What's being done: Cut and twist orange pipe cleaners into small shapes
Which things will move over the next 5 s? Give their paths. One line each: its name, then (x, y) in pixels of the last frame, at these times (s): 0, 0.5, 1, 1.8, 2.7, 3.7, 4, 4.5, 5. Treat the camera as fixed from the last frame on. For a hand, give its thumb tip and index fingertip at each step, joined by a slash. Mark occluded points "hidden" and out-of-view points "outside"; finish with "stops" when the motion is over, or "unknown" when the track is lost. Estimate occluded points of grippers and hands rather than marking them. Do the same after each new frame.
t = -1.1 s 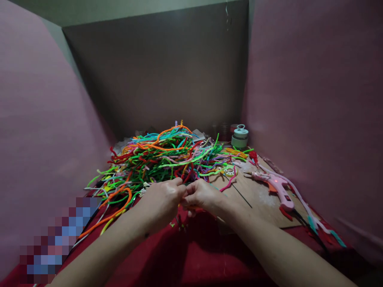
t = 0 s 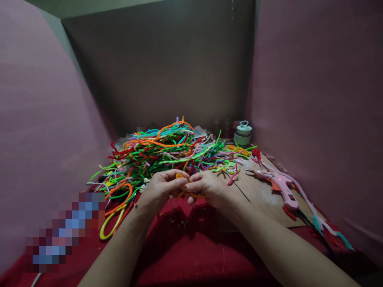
orange pipe cleaner folded into a petal: (181, 178) (180, 179) (183, 182) (183, 183) (192, 173) (196, 169) (196, 169) (192, 171) (190, 173)
left hand: (187, 180)/(188, 180) (188, 181)/(186, 184) (185, 180)/(187, 181) (187, 181)/(185, 187) (185, 185)/(183, 193) (199, 184)/(198, 186) (198, 188)/(198, 189) (187, 178)/(185, 178) (185, 179)/(182, 182)
right hand: (184, 189)/(186, 190) (182, 189)/(190, 192) (183, 193)/(186, 192) (182, 194)/(187, 194) (188, 175)/(194, 182) (192, 172)/(195, 177) (193, 172)/(196, 178) (189, 173)/(193, 181) (186, 177)/(188, 181)

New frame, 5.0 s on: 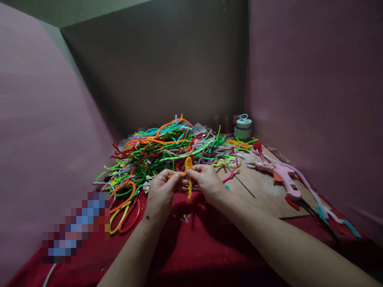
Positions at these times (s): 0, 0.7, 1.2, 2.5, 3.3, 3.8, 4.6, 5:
orange pipe cleaner folded into a petal: (189, 167) (182, 174) (181, 178) (183, 180) (180, 184) (180, 184) (176, 184) (180, 188)
left hand: (183, 173)/(181, 177) (182, 178)/(182, 181) (185, 179)/(185, 182) (180, 182)/(180, 183) (182, 176)/(180, 183) (181, 177)/(182, 178) (183, 181)/(182, 188) (181, 177)/(179, 183)
right hand: (185, 171)/(188, 176) (181, 182)/(186, 187) (187, 189)/(187, 192) (187, 189)/(188, 194) (181, 192)/(186, 195) (181, 193)/(181, 194) (180, 194)/(182, 195) (178, 191)/(182, 193)

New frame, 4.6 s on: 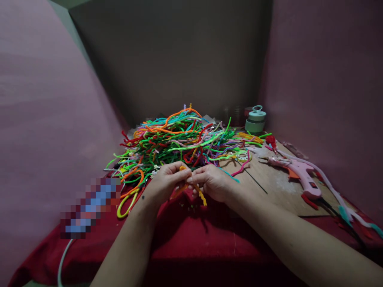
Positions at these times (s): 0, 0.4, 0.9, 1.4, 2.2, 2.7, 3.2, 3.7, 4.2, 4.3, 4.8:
orange pipe cleaner folded into a petal: (185, 173) (189, 177) (188, 172) (191, 174) (200, 158) (206, 155) (206, 156) (201, 158) (199, 162) (199, 163) (196, 164)
left hand: (192, 171)/(190, 178) (191, 166)/(188, 173) (185, 164)/(188, 169) (191, 168)/(191, 173) (195, 171)/(194, 175) (198, 174)/(192, 178) (196, 174)/(196, 178) (194, 166)/(189, 162) (192, 170)/(191, 174) (196, 174)/(196, 178) (190, 173)/(189, 177)
right hand: (188, 184)/(191, 184) (187, 181)/(191, 182) (187, 181)/(194, 182) (189, 181)/(194, 184) (197, 161)/(200, 163) (201, 155)/(206, 160) (201, 156)/(206, 161) (197, 162)/(199, 163) (195, 169)/(195, 171) (196, 169)/(196, 171) (193, 170)/(188, 171)

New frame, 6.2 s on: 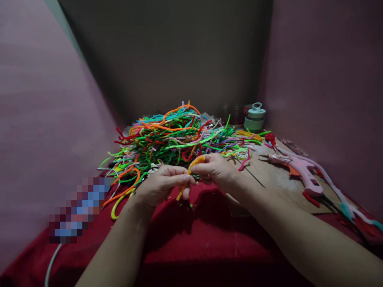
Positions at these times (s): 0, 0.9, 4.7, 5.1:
orange pipe cleaner folded into a petal: (194, 163) (201, 154) hidden hidden
left hand: (191, 177)/(194, 186) (197, 170)/(198, 178) (250, 122)/(250, 122) (152, 129)/(152, 129)
right hand: (192, 171)/(191, 173) (196, 160)/(195, 161) (187, 172)/(180, 170) (185, 186)/(179, 192)

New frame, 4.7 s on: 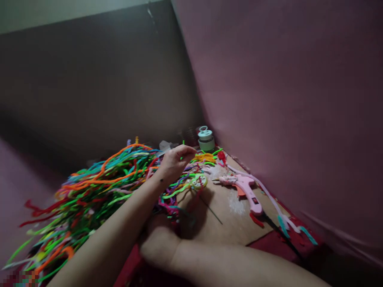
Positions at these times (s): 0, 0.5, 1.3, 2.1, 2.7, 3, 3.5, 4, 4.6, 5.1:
long orange pipe cleaner: hidden hidden hidden hidden (137, 184) (129, 176) (126, 187) (91, 220) (110, 227) (137, 234)
left hand: (193, 157)/(194, 155) (71, 203)/(77, 199) (121, 204)/(124, 189) (122, 211)/(130, 209) (120, 211)/(129, 198) (126, 210)/(129, 192) (129, 209)/(128, 189) (120, 215)/(131, 197) (113, 221)/(123, 215) (130, 238)/(131, 248)
right hand: (135, 237)/(127, 236) (129, 263)/(124, 273) (127, 259)/(122, 270) (126, 205)/(124, 211) (139, 184)/(138, 187) (132, 167)/(136, 167) (132, 158)/(137, 157) (92, 158)/(101, 159) (132, 184)/(132, 183) (143, 183)/(138, 187)

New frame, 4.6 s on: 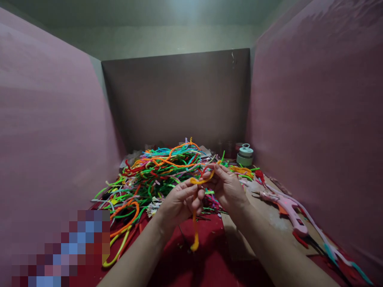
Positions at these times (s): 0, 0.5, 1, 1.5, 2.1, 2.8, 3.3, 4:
long orange pipe cleaner: (195, 190) (211, 201) (216, 194) (212, 193) (214, 191) (215, 192) (208, 186) (208, 188)
left hand: (198, 186)/(202, 185) (209, 201)/(205, 209) (209, 207)/(209, 209) (215, 198)/(217, 208) (212, 200)/(214, 209) (214, 201)/(211, 213) (201, 200)/(203, 203) (201, 201)/(203, 200)
right hand: (215, 166)/(210, 166) (214, 169)/(212, 170) (231, 159)/(230, 157) (216, 166)/(215, 166) (237, 159)/(235, 158) (223, 169)/(219, 168) (219, 165)/(222, 165) (217, 167)/(222, 165)

